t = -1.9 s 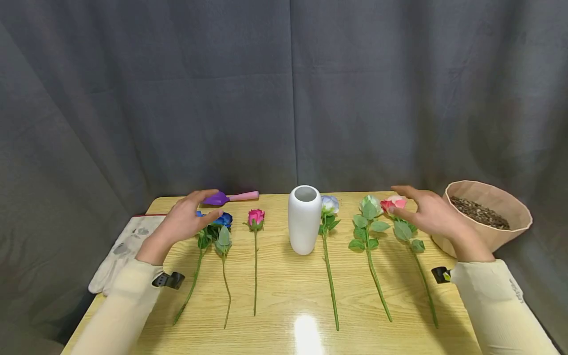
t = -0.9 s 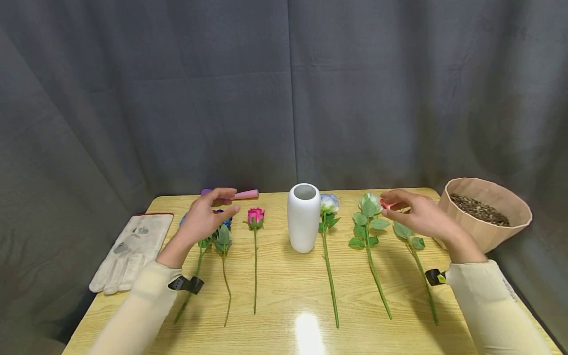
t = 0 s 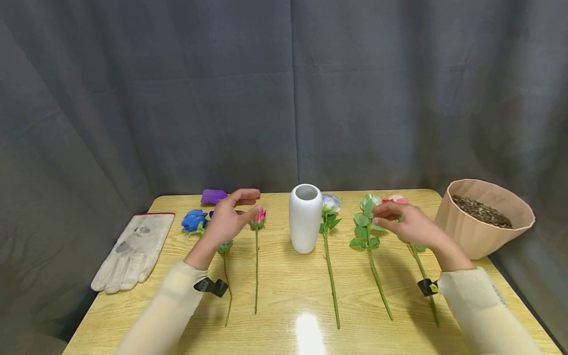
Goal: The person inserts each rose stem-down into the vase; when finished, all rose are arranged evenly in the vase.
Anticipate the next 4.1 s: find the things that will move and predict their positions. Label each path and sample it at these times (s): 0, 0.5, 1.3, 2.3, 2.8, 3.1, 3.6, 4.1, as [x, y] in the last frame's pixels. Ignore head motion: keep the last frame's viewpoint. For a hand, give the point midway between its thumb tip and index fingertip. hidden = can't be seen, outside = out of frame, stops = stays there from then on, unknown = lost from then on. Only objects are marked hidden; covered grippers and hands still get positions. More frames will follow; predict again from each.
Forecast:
left hand: [264, 199] [276, 200] [290, 203] [296, 202] stops
right hand: [368, 214] [363, 220] [352, 226] [339, 240] [336, 248] [334, 251] [329, 255] [327, 256]

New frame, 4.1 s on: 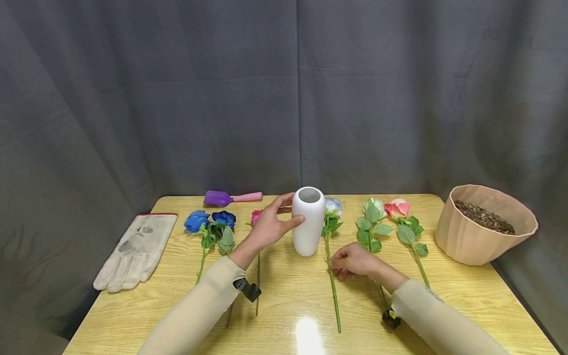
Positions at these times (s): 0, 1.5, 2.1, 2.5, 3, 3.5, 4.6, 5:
white and pale blue rose: [328, 251] [339, 228] [350, 210] [357, 199] [367, 188] [379, 176] [399, 160] [402, 157]
right hand: [328, 258] [337, 239] [345, 222] [350, 213] [357, 200] [362, 191] [374, 172] [373, 169]

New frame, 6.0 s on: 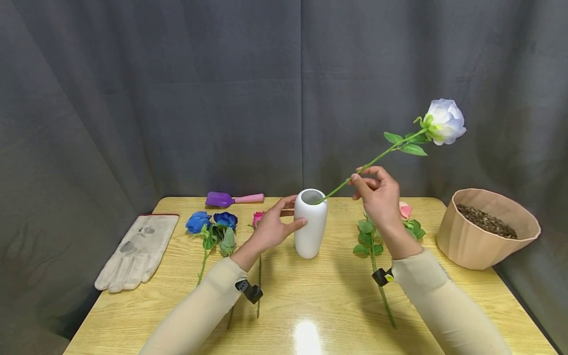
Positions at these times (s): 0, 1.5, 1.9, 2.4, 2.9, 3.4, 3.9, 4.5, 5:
white and pale blue rose: [383, 155] [348, 168] [347, 169] [330, 187] [325, 197] stops
right hand: [352, 175] [325, 192] [325, 194] [323, 195] [332, 203] [338, 208] [342, 211] [345, 211] [353, 218]

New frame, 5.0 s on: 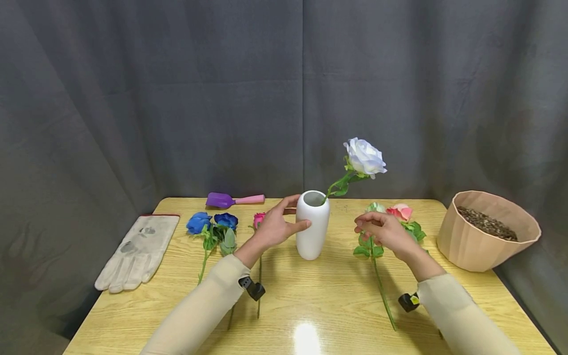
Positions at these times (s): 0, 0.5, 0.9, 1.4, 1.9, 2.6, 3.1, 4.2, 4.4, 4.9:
white and light green rose: [373, 254] [373, 254] [373, 254] [373, 254] [373, 254] [373, 254] [372, 254] [373, 234] [375, 224] [375, 203]
right hand: [354, 219] [363, 226] [368, 231] [372, 241] [372, 250] [370, 258] [369, 260] [370, 238] [369, 231] [368, 216]

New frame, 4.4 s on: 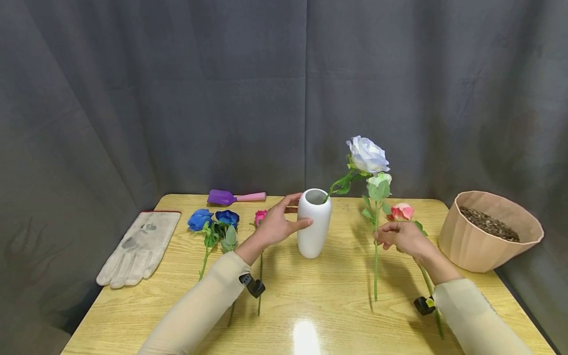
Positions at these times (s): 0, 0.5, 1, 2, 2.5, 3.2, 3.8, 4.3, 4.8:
white and light green rose: [377, 223] [378, 202] [382, 192] [400, 176] [406, 173] [409, 173] [391, 178] [374, 181] [360, 184]
right hand: [371, 230] [369, 215] [370, 204] [383, 184] [384, 181] [387, 179] [365, 186] [352, 190] [339, 193]

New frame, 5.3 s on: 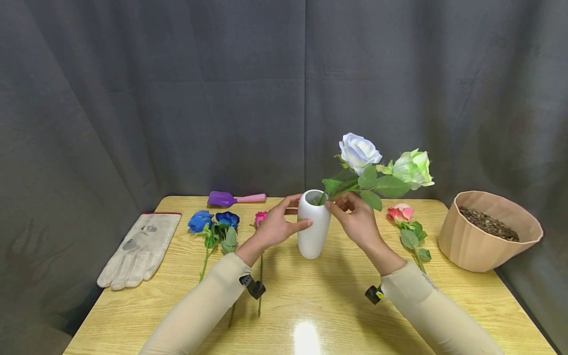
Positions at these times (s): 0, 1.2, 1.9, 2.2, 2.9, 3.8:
white and light green rose: [346, 190] [333, 197] stops
right hand: [328, 203] [332, 210] [354, 223] [363, 222] [393, 224] [409, 239]

